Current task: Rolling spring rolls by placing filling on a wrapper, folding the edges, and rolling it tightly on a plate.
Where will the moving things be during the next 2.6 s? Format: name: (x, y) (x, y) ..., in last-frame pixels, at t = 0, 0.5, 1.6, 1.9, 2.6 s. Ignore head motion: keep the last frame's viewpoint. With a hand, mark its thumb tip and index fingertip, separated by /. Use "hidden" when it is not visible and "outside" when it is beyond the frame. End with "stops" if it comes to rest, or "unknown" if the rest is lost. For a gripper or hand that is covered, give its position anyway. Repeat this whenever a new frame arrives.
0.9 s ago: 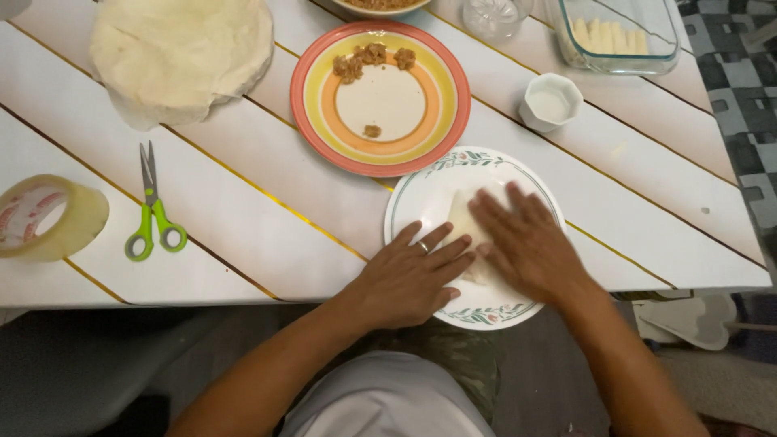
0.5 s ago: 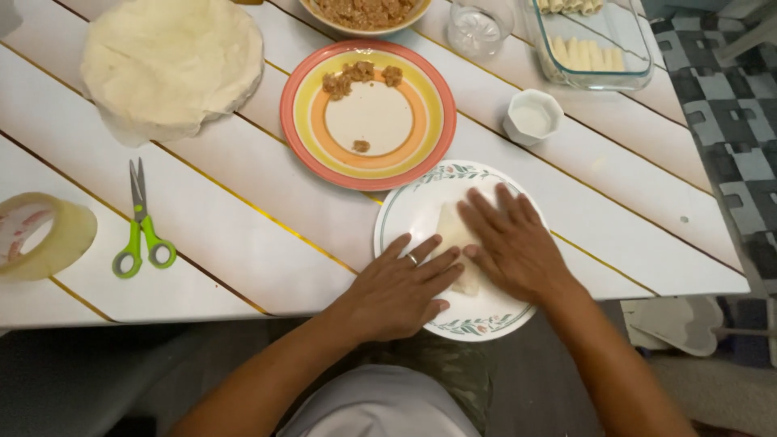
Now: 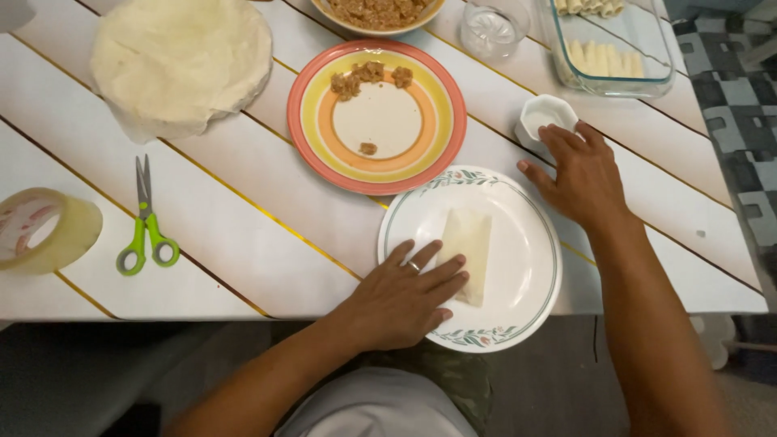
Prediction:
right hand: (522, 166)/(540, 131) (525, 149)/(537, 134) (474, 292)/(459, 241) (485, 289)/(479, 235) (465, 291)/(450, 241)

